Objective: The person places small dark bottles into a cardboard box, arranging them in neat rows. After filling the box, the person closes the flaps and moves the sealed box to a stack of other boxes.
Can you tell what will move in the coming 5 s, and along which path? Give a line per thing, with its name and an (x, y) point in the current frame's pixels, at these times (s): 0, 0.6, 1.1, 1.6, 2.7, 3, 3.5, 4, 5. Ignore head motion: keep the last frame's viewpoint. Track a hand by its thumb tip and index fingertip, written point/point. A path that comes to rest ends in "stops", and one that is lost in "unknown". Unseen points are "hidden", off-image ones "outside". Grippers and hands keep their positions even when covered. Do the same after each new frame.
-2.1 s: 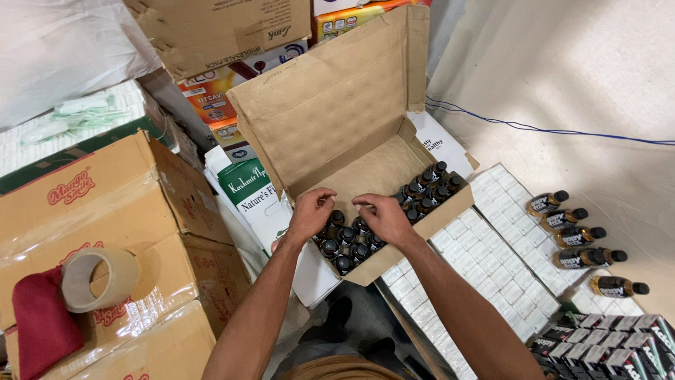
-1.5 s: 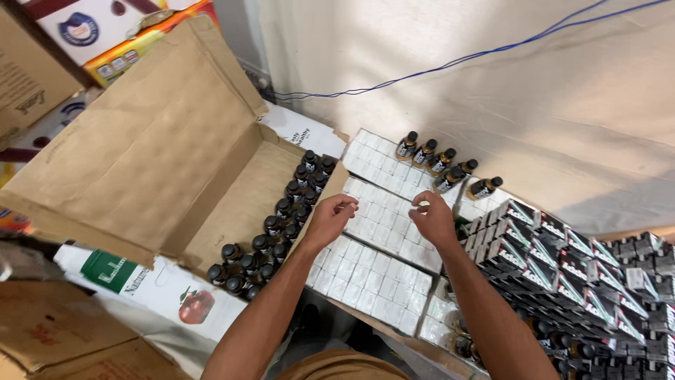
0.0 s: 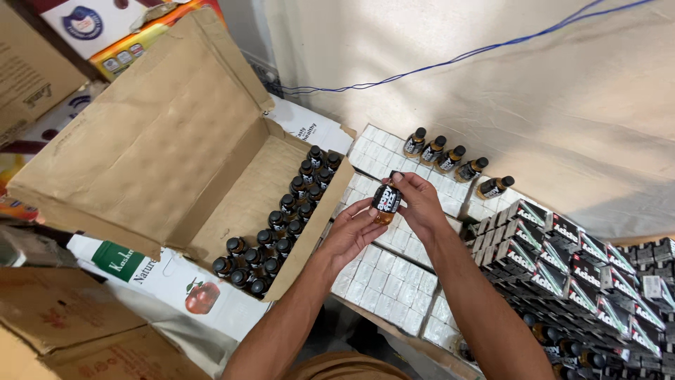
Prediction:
small amber bottle with black cap: (386, 201) (259, 210) (237, 233) (239, 234) (245, 231) stops
small amber bottle with black cap: (415, 141) (415, 141) (415, 141) (415, 141) (415, 141) (415, 141) (405, 161) (386, 190) (256, 193)
left hand: (375, 212)/(376, 201) (241, 227)/(237, 213) (201, 229)/(224, 240) (211, 238)/(214, 230) (385, 203)/(378, 192) (385, 160)/(388, 163) (388, 146)/(395, 154) (379, 176)/(385, 170) (255, 205)/(243, 182)
right hand: (392, 174)/(391, 175) (246, 198)/(247, 189) (231, 231)/(225, 219) (233, 229)/(231, 218) (395, 190)/(398, 178) (412, 150)/(409, 127) (405, 161)/(398, 157) (390, 179)/(391, 158) (250, 188)/(242, 171)

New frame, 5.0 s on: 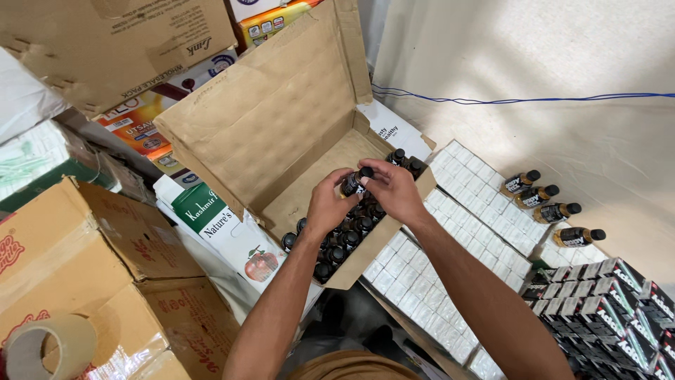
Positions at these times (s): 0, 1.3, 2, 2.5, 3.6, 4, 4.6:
small amber bottle with black cap: (354, 183) (337, 200) stops
small amber bottle with black cap: (519, 184) (519, 184) (519, 184) (519, 184) (508, 195) (488, 197) (405, 192)
left hand: (361, 195)/(351, 169) (321, 182)/(324, 174) (432, 213)/(437, 215) (516, 204)/(507, 204) (516, 169)/(511, 177) (477, 204)/(477, 190) (382, 188)/(394, 185)
right hand: (363, 177)/(359, 159) (347, 191)/(343, 177) (446, 229)/(450, 220) (530, 210)/(540, 199) (530, 189)/(541, 176) (521, 190)/(527, 171) (426, 189)/(423, 168)

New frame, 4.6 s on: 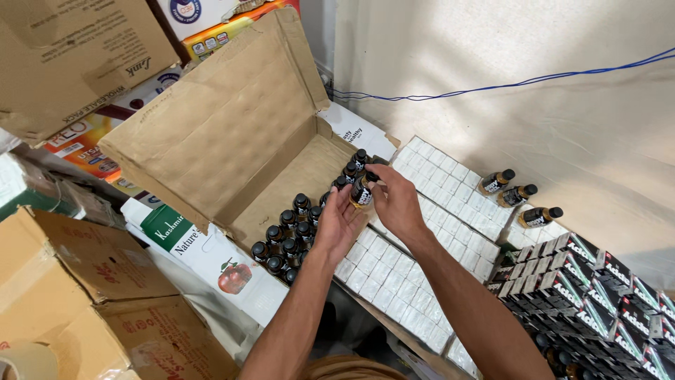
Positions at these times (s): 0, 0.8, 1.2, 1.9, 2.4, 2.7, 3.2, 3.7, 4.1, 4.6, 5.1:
small amber bottle with black cap: (363, 190) (310, 188) (310, 193) (314, 191) stops
small amber bottle with black cap: (496, 182) (496, 182) (496, 182) (496, 182) (496, 182) (496, 182) (492, 182) (488, 186) (452, 198) (396, 190) (335, 165)
left hand: (334, 187)/(349, 184) (292, 164)/(305, 185) (293, 169)/(303, 197) (329, 170)/(334, 160) (408, 199)/(411, 188) (445, 199)/(446, 187) (479, 192)/(478, 182) (477, 195)/(475, 186) (457, 199)/(451, 186) (398, 196)/(391, 178) (332, 165)/(327, 149)
right hand: (373, 184)/(368, 164) (311, 177)/(303, 167) (311, 188)/(304, 176) (363, 171)/(361, 155) (432, 203)/(433, 191) (468, 196)/(465, 185) (502, 181)/(506, 162) (498, 184)/(492, 172) (468, 190)/(467, 174) (409, 181)/(409, 165) (342, 157)/(343, 141)

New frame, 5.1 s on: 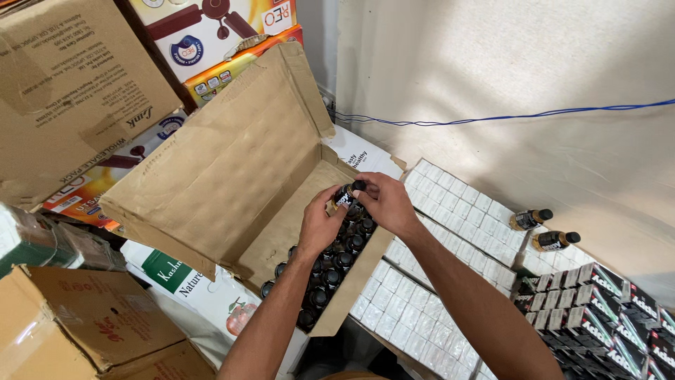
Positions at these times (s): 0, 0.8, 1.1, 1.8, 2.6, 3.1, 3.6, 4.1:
small amber bottle with black cap: (346, 197) (331, 206) (330, 207) (337, 207) stops
small amber bottle with black cap: (529, 218) (529, 218) (529, 218) (529, 218) (529, 218) (525, 219) (520, 220) (521, 231)
left hand: (346, 203)/(339, 184) (314, 186)/(325, 211) (315, 189)/(326, 212) (327, 198)/(334, 193) (430, 239)/(431, 236) (495, 220)/(495, 225) (536, 203)/(538, 217) (535, 210)/(535, 213)
right hand: (356, 194)/(356, 176) (331, 204)/(327, 193) (332, 205)/(327, 194) (363, 210)/(357, 195) (447, 259)/(440, 249) (524, 229)/(518, 215) (530, 225)/(527, 210) (519, 231)/(520, 226)

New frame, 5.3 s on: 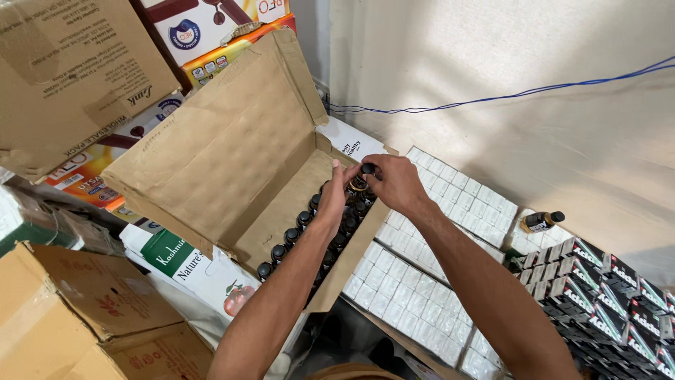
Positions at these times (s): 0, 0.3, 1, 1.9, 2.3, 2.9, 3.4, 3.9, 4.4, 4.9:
small amber bottle with black cap: (361, 178) (341, 163) (338, 173) stops
small amber bottle with black cap: (540, 221) (540, 221) (540, 221) (540, 221) (540, 221) (540, 221) (541, 219) (541, 220) (528, 208) (430, 210)
left hand: (336, 161)/(361, 163) (318, 141)/(340, 151) (322, 146)/(334, 164) (334, 156)/(342, 147) (400, 187)/(406, 180) (516, 210)/(507, 204) (558, 197)/(543, 204) (545, 193)/(541, 203) (520, 190)/(525, 187) (421, 203)/(430, 192)
right hand: (367, 178)/(362, 161) (343, 163)/(339, 150) (338, 169)/(335, 164) (373, 172)/(372, 160) (435, 209)/(435, 194) (554, 213)/(549, 199) (559, 215)/(553, 203) (541, 225)/(537, 215) (538, 205)/(534, 191) (439, 212)/(432, 195)

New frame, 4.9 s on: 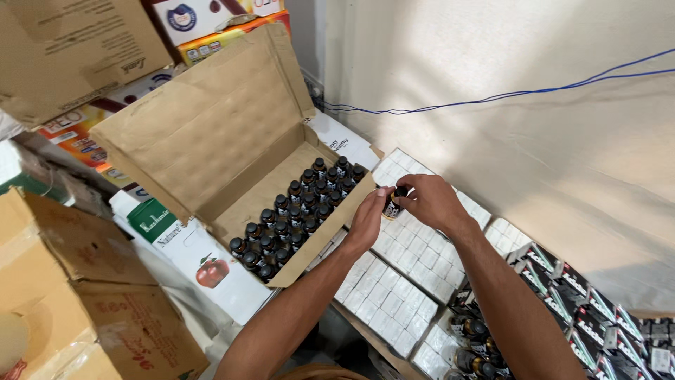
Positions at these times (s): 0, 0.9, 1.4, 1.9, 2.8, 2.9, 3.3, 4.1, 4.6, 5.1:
small amber bottle with black cap: (394, 203) (319, 155) (328, 146) (331, 155) stops
small amber bottle with black cap: (486, 327) (486, 327) (486, 327) (486, 327) (486, 327) (486, 327) (486, 327) (486, 327) (472, 330) (464, 328)
left hand: (380, 191)/(393, 184) (294, 147)/(308, 145) (303, 121)/(316, 134) (303, 122)/(316, 141) (305, 149)/(314, 147) (313, 160)/(318, 158) (352, 197)/(356, 196) (418, 269)/(431, 265) (432, 312)/(443, 302) (461, 329)/(461, 316)
right hand: (399, 203)/(396, 188) (321, 154)/(314, 142) (328, 143)/(325, 134) (329, 153)/(328, 146) (357, 163)/(352, 157) (362, 172)/(361, 170) (375, 226)/(383, 236) (447, 303)/(452, 291) (487, 331)/(486, 313) (470, 335)/(467, 317)

